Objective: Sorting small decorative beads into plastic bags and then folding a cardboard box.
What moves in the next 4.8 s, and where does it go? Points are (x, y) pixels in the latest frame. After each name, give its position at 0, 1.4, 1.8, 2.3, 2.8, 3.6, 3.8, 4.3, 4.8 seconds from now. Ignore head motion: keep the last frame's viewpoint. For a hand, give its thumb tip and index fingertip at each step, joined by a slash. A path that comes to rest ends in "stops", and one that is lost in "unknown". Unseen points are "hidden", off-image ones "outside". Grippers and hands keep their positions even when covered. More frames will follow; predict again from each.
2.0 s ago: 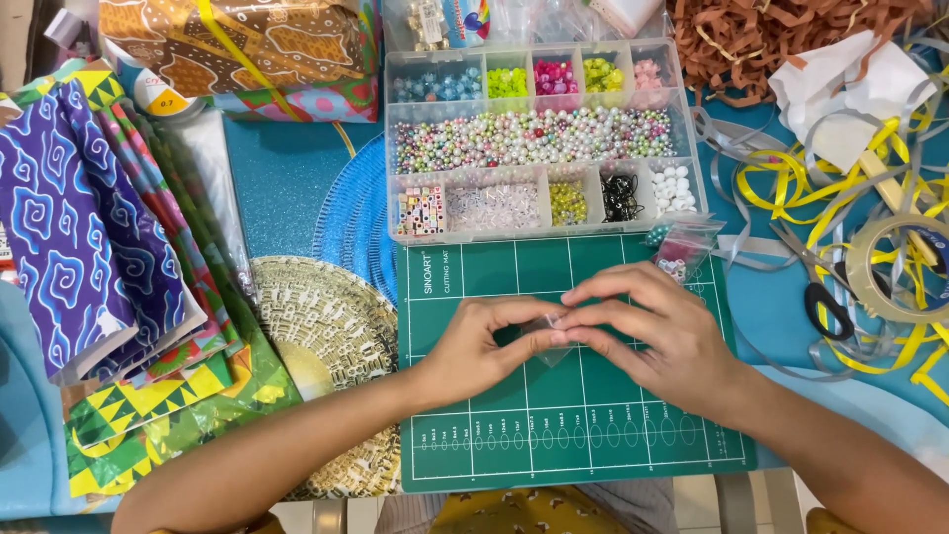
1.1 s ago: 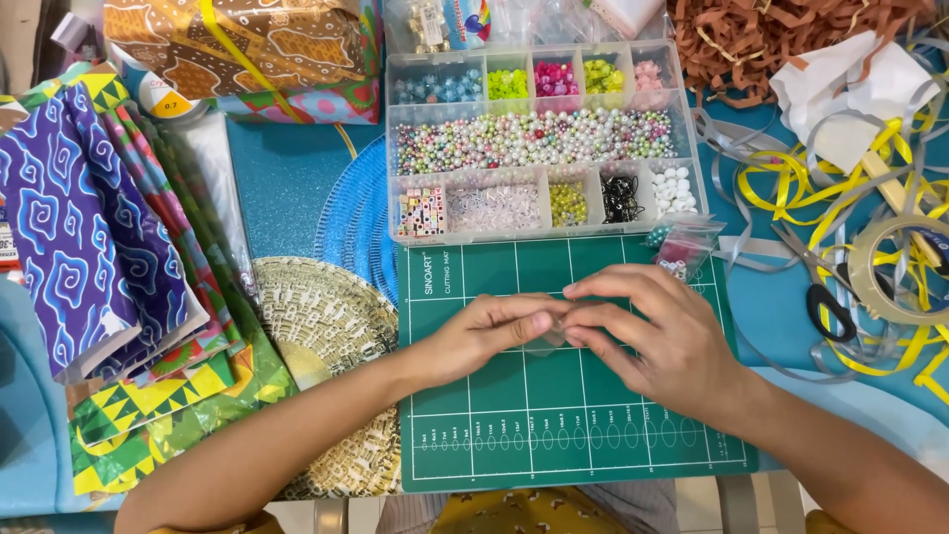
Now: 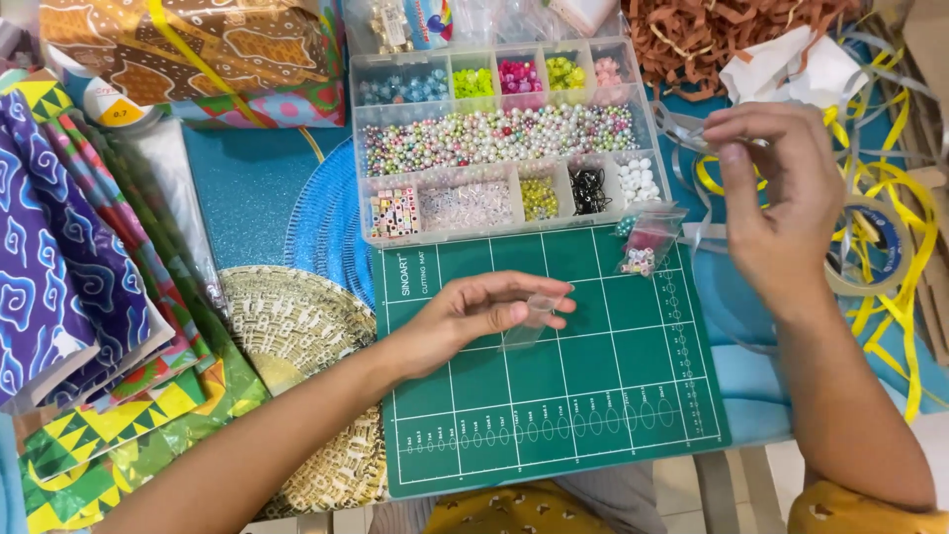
small clear zip bag: (531, 320) (516, 319) (512, 320) (509, 320) (509, 317) (508, 305) (511, 306) (510, 311) (518, 310)
pinch of yellow-green beads: hidden hidden hidden (553, 73) (556, 71) (551, 226) (539, 263) (536, 268) (523, 307)
left hand: (528, 312)/(565, 288) (520, 303)/(560, 290) (515, 299)/(558, 289) (515, 298)/(555, 289) (511, 296)/(554, 288) (512, 297)/(544, 275) (513, 293)/(541, 270) (509, 299)/(543, 277) (520, 293)/(548, 273)
right hand: (732, 136)/(715, 135) (561, 59)/(553, 71) (559, 70)/(568, 87) (581, 80)/(558, 83) (570, 89)/(564, 66) (560, 240)/(541, 233) (544, 273)/(533, 266) (532, 288)/(517, 269) (534, 275)/(526, 253)

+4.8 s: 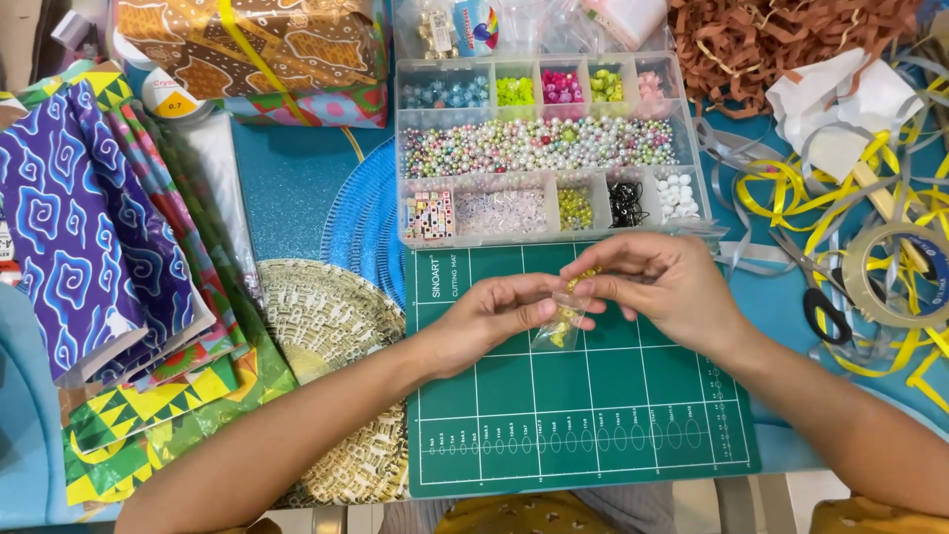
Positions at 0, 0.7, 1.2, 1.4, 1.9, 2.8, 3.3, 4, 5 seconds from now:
small clear zip bag: (559, 322) (554, 322) (552, 323) (554, 324) (554, 315) (591, 330) (581, 322) (680, 253) (683, 295)
pinch of yellow-green beads: (564, 319) (555, 327) (551, 330) (552, 330) (555, 319) (593, 332) (581, 326) (678, 252) (700, 304)
left hand: (564, 305)/(591, 287) (558, 304)/(594, 287) (556, 310)/(596, 291) (558, 311)/(596, 292) (551, 306)/(591, 288) (574, 337)/(596, 284) (579, 359)/(595, 336) (571, 320)/(592, 292) (569, 323)/(590, 305)
right hand: (576, 288)/(569, 265) (600, 246)/(574, 233) (586, 133)/(558, 133) (572, 124)/(559, 116) (595, 255)/(586, 246) (616, 332)/(610, 319) (610, 322)/(599, 309) (717, 250)/(742, 209) (708, 291)/(710, 275)

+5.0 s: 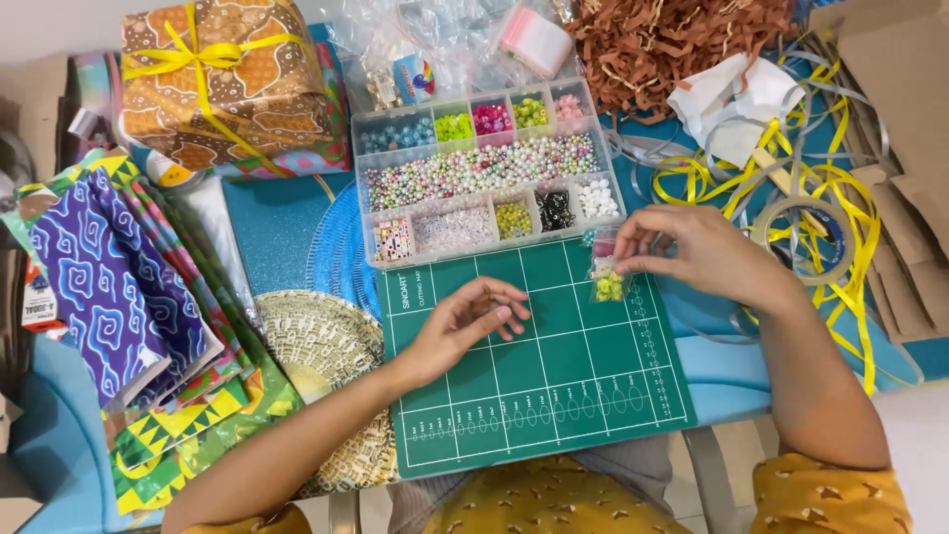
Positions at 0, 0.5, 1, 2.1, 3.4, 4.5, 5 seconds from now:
left hand: (505, 314)/(522, 298) (432, 234)/(453, 225) (434, 67)/(483, 27) (545, 312)/(536, 301) (536, 307)/(531, 304) (527, 318)/(553, 303) (527, 315)/(556, 294)
right hand: (620, 275)/(620, 262) (629, 268)/(628, 262) (629, 235)/(628, 231) (556, 305)/(549, 290) (543, 307)/(538, 296) (571, 270)/(562, 248) (555, 219)/(559, 213)

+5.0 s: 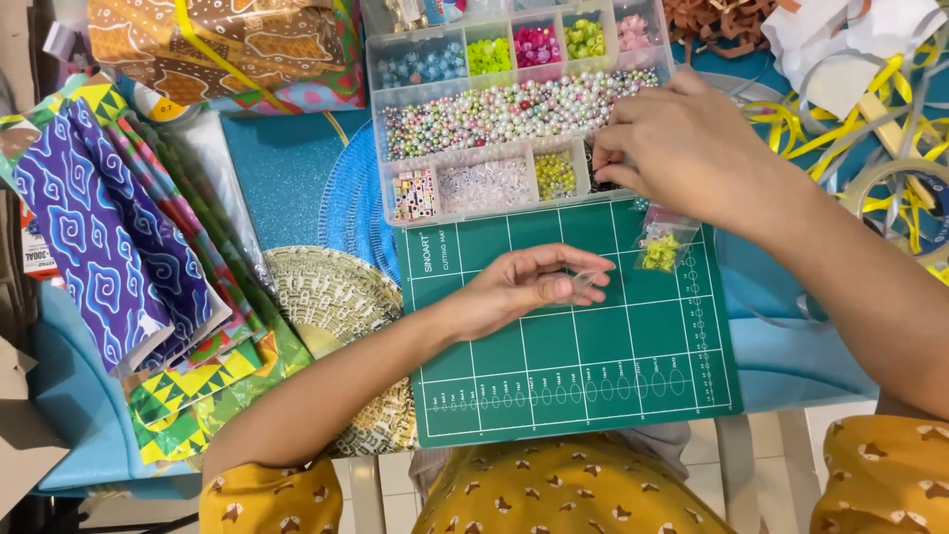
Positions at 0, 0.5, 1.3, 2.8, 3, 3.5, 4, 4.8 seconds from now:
small clear zip bag: (580, 285) (573, 275) (583, 276) (658, 258) (656, 255) (668, 278) stops
small dark metal clasp: hidden (613, 247) hidden hidden (655, 263) (655, 293) stops
left hand: (570, 290)/(605, 265) (565, 278)/(596, 256) (578, 288)/(596, 260) (594, 303)/(613, 282) (594, 303)/(613, 282) (595, 304)/(614, 283) (584, 301)/(609, 281) outside
right hand: (606, 172)/(611, 165) (618, 243)/(610, 239) (602, 267)/(593, 267) (679, 251)/(705, 229) (683, 242)/(686, 220) (683, 242)/(692, 201) (708, 181)/(692, 173) (680, 210)/(671, 200)

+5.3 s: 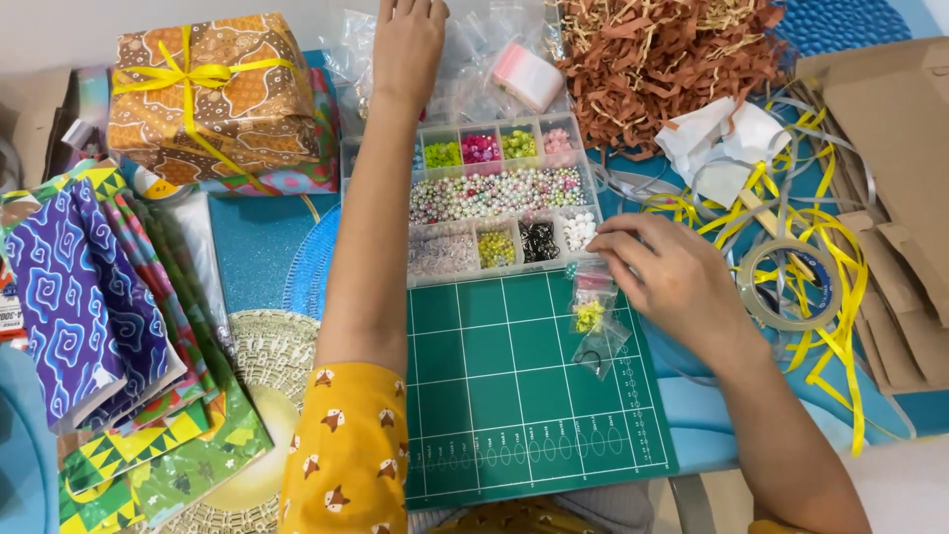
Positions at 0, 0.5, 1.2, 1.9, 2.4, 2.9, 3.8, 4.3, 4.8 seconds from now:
left hand: (418, 41)/(439, 6) (485, 37)/(457, 58) (505, 348)/(504, 342) (512, 364)/(504, 364) (506, 346)/(510, 341) (506, 346)/(503, 341) (511, 347)/(499, 344) (512, 351)/(507, 344) (516, 366)/(530, 340)
right hand: (608, 252)/(597, 243) (613, 240)/(613, 231) (513, 372)/(503, 357) (511, 377)/(502, 358) (515, 356)/(515, 339) (519, 353)/(520, 334) (525, 342)/(511, 339) (528, 342)/(519, 337) (502, 377)/(504, 363)

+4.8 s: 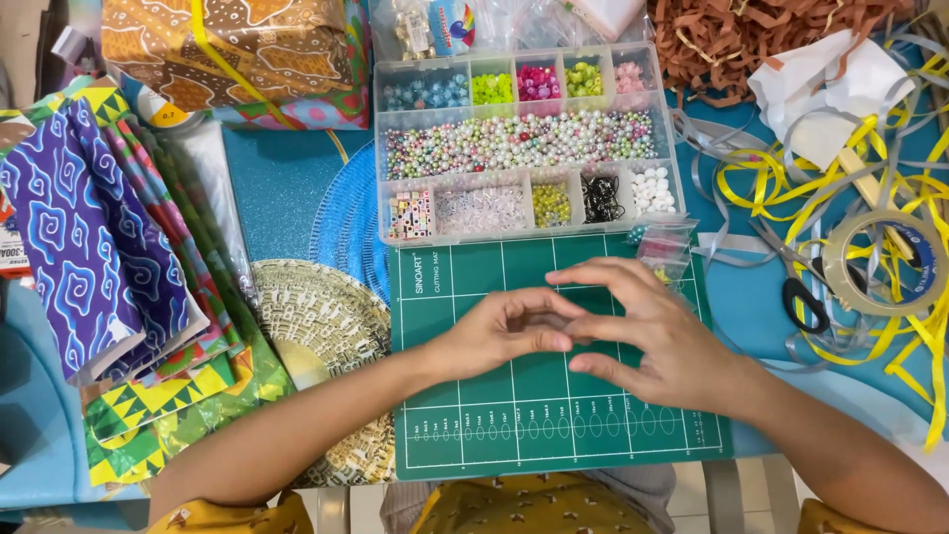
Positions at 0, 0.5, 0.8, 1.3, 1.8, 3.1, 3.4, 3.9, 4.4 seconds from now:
small clear zip bag: (564, 329) (567, 331) (561, 325) (557, 319) (545, 317) (544, 307) (547, 308) (549, 320) (556, 337)
pinch of white beads: hidden hidden hidden hidden hidden (665, 196) (662, 194) (662, 163) (581, 300)
left hand: (575, 345)/(590, 316) (571, 330)/(591, 308) (568, 311)/(591, 301) (561, 311)/(567, 311) (558, 328)/(570, 277) (540, 276)/(589, 282) (546, 281)/(584, 267) (566, 314)/(555, 305) (576, 321)/(572, 323)
right hand: (565, 360)/(564, 342) (564, 342)/(577, 340) (596, 315)/(589, 300) (671, 175)/(645, 173) (717, 186)/(641, 195) (675, 218)/(646, 208) (667, 209)/(643, 208) (663, 168)/(660, 153) (580, 303)/(571, 289)

